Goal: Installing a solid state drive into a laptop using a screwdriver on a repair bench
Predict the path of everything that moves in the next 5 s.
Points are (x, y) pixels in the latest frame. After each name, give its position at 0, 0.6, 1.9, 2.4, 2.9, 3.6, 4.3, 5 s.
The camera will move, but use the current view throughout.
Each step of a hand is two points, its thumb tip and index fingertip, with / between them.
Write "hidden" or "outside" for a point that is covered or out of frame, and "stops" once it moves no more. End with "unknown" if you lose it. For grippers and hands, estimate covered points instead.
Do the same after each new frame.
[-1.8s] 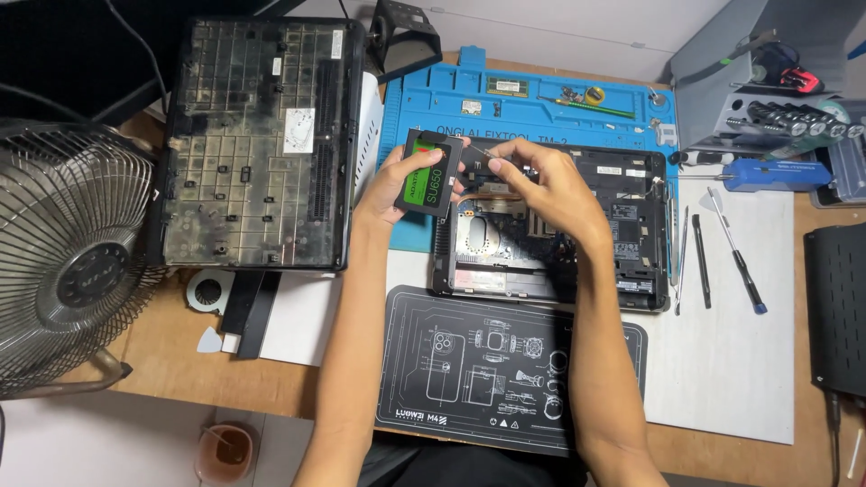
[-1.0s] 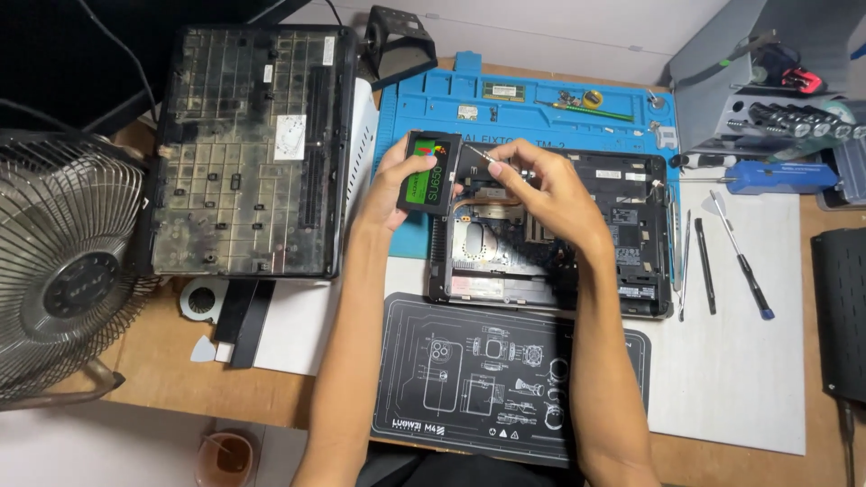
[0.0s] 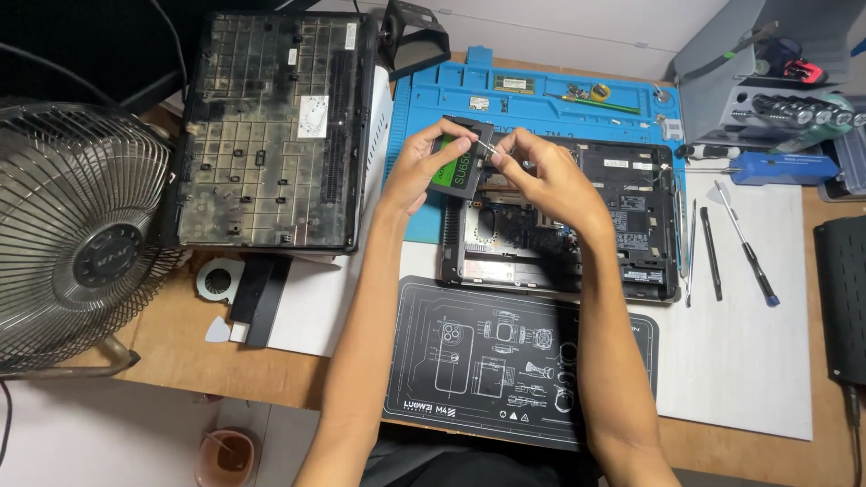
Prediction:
black SSD with green label: (459, 158) (464, 162) (535, 261) (508, 238) (453, 205) stops
black and silver precision screwdriver: (511, 161) (513, 190) (591, 274) (567, 268) (559, 235) (527, 249) (506, 258) (505, 263)
left hand: (469, 141)/(470, 134) (461, 136)/(466, 133) (446, 134)/(450, 121) (459, 218)/(475, 208) (449, 207)/(456, 184) (462, 225)/(450, 189) (462, 215)/(462, 197) (463, 219)/(462, 196)
right hand: (496, 158)/(497, 165) (482, 181)/(490, 187) (567, 271)/(558, 274) (537, 257)/(534, 259) (542, 240)/(537, 216) (514, 254)/(527, 238) (503, 263)/(505, 247) (495, 267)/(497, 250)

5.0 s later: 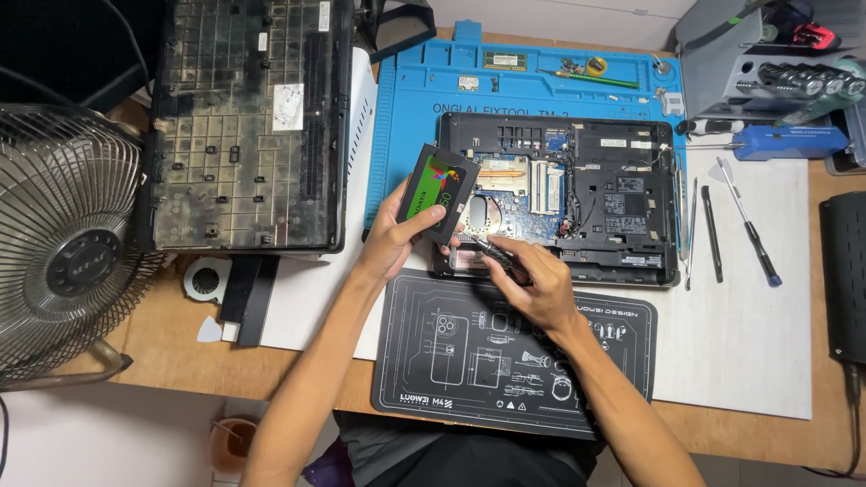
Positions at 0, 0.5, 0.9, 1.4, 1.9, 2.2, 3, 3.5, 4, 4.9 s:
right hand: (485, 258)/(487, 240) (486, 260)/(487, 244) (487, 258)/(490, 242) (487, 261)/(488, 243) (484, 266)/(484, 248) (487, 266)/(485, 250) (493, 263)/(501, 260) (495, 259)/(495, 261) (489, 263)/(492, 256) (487, 267)/(493, 253)

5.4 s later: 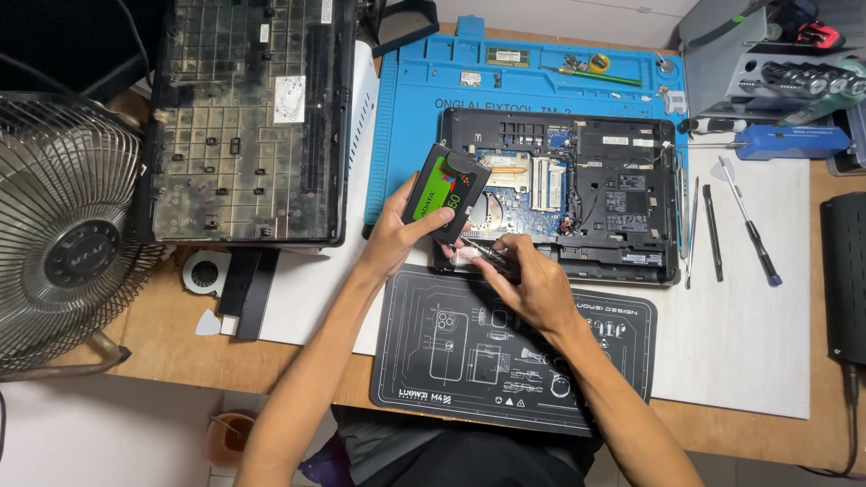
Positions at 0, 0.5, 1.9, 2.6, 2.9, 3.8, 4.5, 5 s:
black SSD with green label: (445, 193) (445, 194) (443, 194) (442, 194) (439, 193) (470, 236) (488, 259) (505, 273)
black and silver precision screwdriver: (492, 256) (493, 255) (497, 255) (497, 254) (502, 247) (560, 237) (569, 233) (565, 229)
left hand: (452, 207)/(450, 182) (455, 208)/(453, 182) (454, 213)/(451, 183) (450, 208)/(447, 184) (450, 208)/(448, 185) (473, 261)/(486, 231) (431, 196)/(452, 183) (443, 207)/(437, 168)
right hand: (486, 263)/(499, 250) (484, 261)/(492, 247) (490, 259)/(497, 247) (490, 258)/(499, 247) (498, 250)/(497, 241) (515, 240)/(545, 242) (527, 239)/(556, 234) (537, 240)/(554, 230)

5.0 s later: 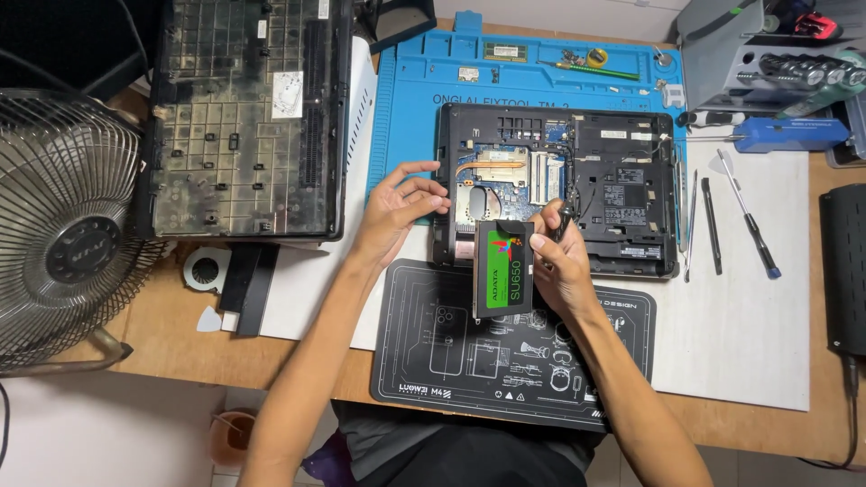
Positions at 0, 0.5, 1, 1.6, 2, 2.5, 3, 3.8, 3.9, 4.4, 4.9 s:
black SSD with green label: (503, 268) (511, 265) (519, 253) (516, 254) (511, 248) (506, 224) (462, 177) (438, 151) stops
black and silver precision screwdriver: (563, 223) (565, 223) (579, 213) (578, 210) (583, 210) (589, 221) (559, 232) (457, 283) (457, 281) stops
left hand: (441, 202)/(436, 164) (432, 189)/(428, 165) (439, 124)/(453, 115) (431, 64)/(445, 64) (426, 94)/(441, 88) (488, 188)/(498, 166) (450, 159)/(452, 126) (412, 140)/(413, 119) (412, 140)/(413, 122) (417, 143)/(421, 128) (416, 142)/(421, 128)
right hand: (535, 235)/(552, 225) (539, 232)/(555, 220) (552, 224)/(569, 214) (546, 226)/(563, 214) (545, 225)/(567, 218) (550, 213)/(576, 216) (557, 234)/(542, 232) (453, 299)/(456, 285) (454, 292)/(459, 281) (460, 290)/(462, 278) (468, 284)/(462, 275)

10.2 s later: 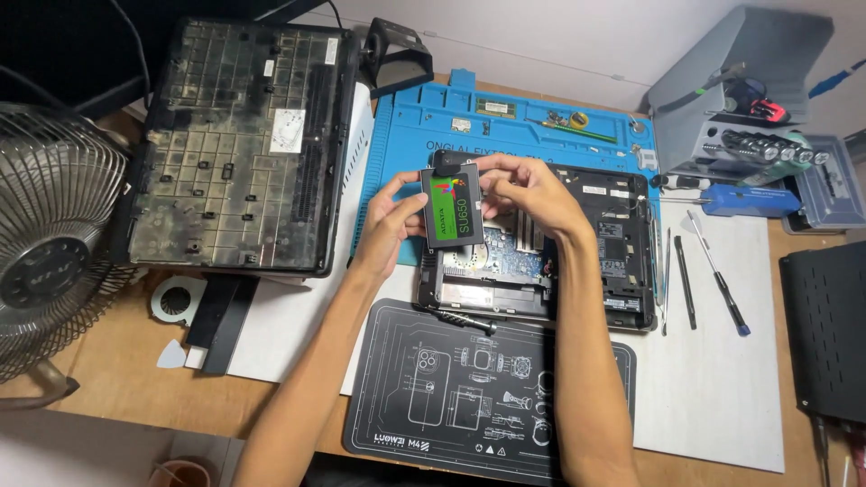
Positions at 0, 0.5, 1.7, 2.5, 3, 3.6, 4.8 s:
black SSD with green label: (452, 206) (454, 205) (455, 214) (451, 177) (451, 176) (450, 177) (449, 200)
right hand: (483, 188)/(470, 169) (485, 190)/(471, 171) (487, 198)/(470, 177) (493, 200)/(470, 161) (488, 201)/(468, 158) (474, 195)/(466, 157) (473, 211)/(460, 176)

